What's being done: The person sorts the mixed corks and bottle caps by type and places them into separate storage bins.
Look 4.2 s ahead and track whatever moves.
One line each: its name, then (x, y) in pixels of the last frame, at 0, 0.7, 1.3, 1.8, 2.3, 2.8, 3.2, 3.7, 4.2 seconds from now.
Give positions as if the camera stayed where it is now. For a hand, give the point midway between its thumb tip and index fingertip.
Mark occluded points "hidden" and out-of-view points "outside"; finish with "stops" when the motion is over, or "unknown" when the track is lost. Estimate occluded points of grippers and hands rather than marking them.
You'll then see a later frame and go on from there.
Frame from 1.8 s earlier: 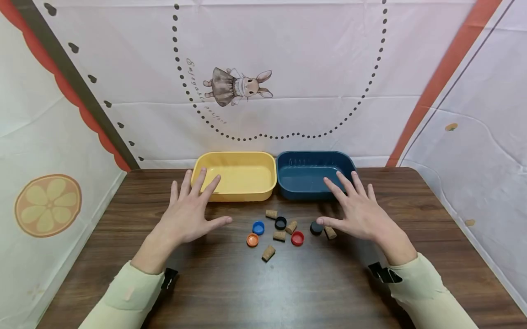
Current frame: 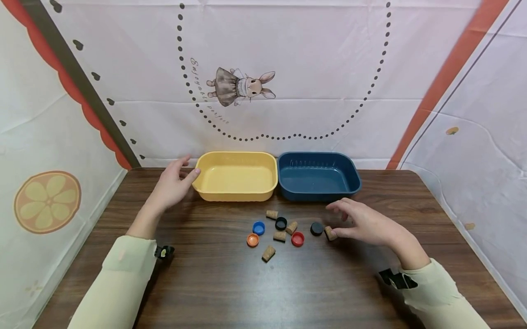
brown cork: (330, 233) (330, 233) (330, 233) (329, 232) (331, 231) (332, 224) (325, 213) (313, 194) (297, 182)
right hand: (327, 222) (327, 230) (327, 232) (327, 233) (328, 232) (330, 225) (324, 215) (311, 197) (294, 185)

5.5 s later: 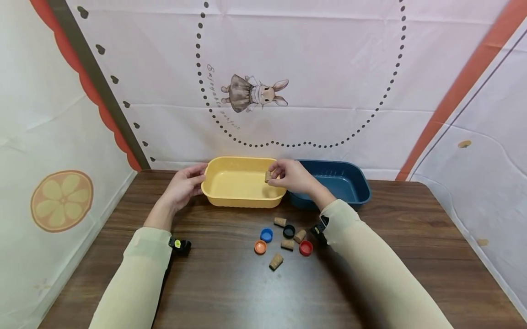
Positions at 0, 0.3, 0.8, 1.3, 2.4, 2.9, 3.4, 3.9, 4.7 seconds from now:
brown cork: (268, 176) (264, 180) (259, 187) stops
right hand: (265, 178) (262, 175) (269, 174) (280, 182) (315, 214) (322, 227) (323, 238) (323, 240) (324, 232)

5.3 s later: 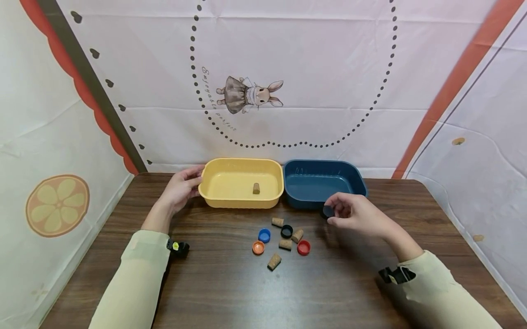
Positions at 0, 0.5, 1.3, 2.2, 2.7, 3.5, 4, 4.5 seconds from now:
black bottle cap: (329, 211) (327, 196) (321, 180) (313, 183) (310, 188) stops
right hand: (325, 215) (324, 199) (318, 183) (312, 179) (314, 180) (316, 187) (316, 199) (313, 219)

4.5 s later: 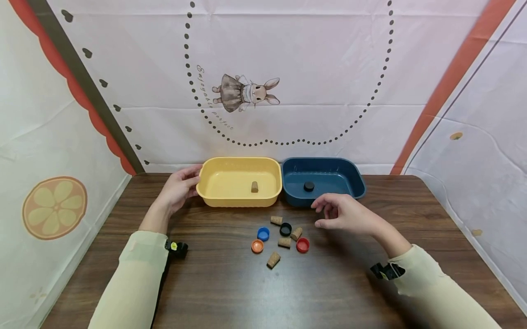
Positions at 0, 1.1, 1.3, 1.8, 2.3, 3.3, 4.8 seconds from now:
red bottle cap: (302, 245) (302, 245) (303, 246) (304, 248) (305, 244) (319, 212) (329, 181)
right hand: (311, 217) (302, 246) (300, 247) (300, 249) (303, 244) (318, 214) (326, 183)

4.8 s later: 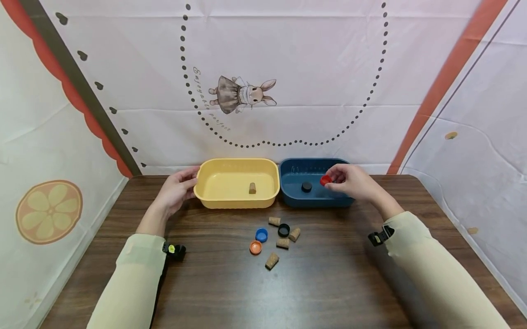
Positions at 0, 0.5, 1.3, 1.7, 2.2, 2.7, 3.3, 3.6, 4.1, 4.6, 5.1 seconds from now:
right hand: (324, 183) (321, 181) (319, 187) (313, 198) (305, 213) (297, 225) (295, 232) (294, 234) (295, 236) (296, 235) (298, 230)

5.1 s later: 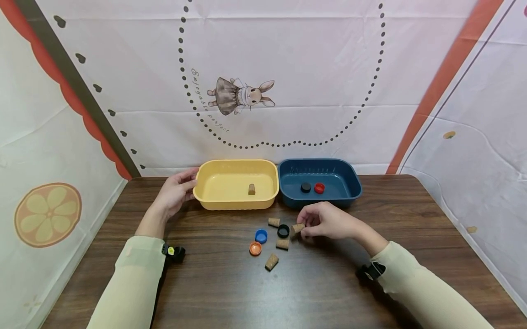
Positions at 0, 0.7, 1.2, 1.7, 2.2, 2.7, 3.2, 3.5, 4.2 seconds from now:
brown cork: (298, 228) (291, 207) (281, 191) (270, 179) (263, 175) (249, 177) stops
right hand: (297, 231) (291, 209) (279, 194) (269, 181) (261, 175) (265, 176) (269, 184) (269, 195) (269, 218)

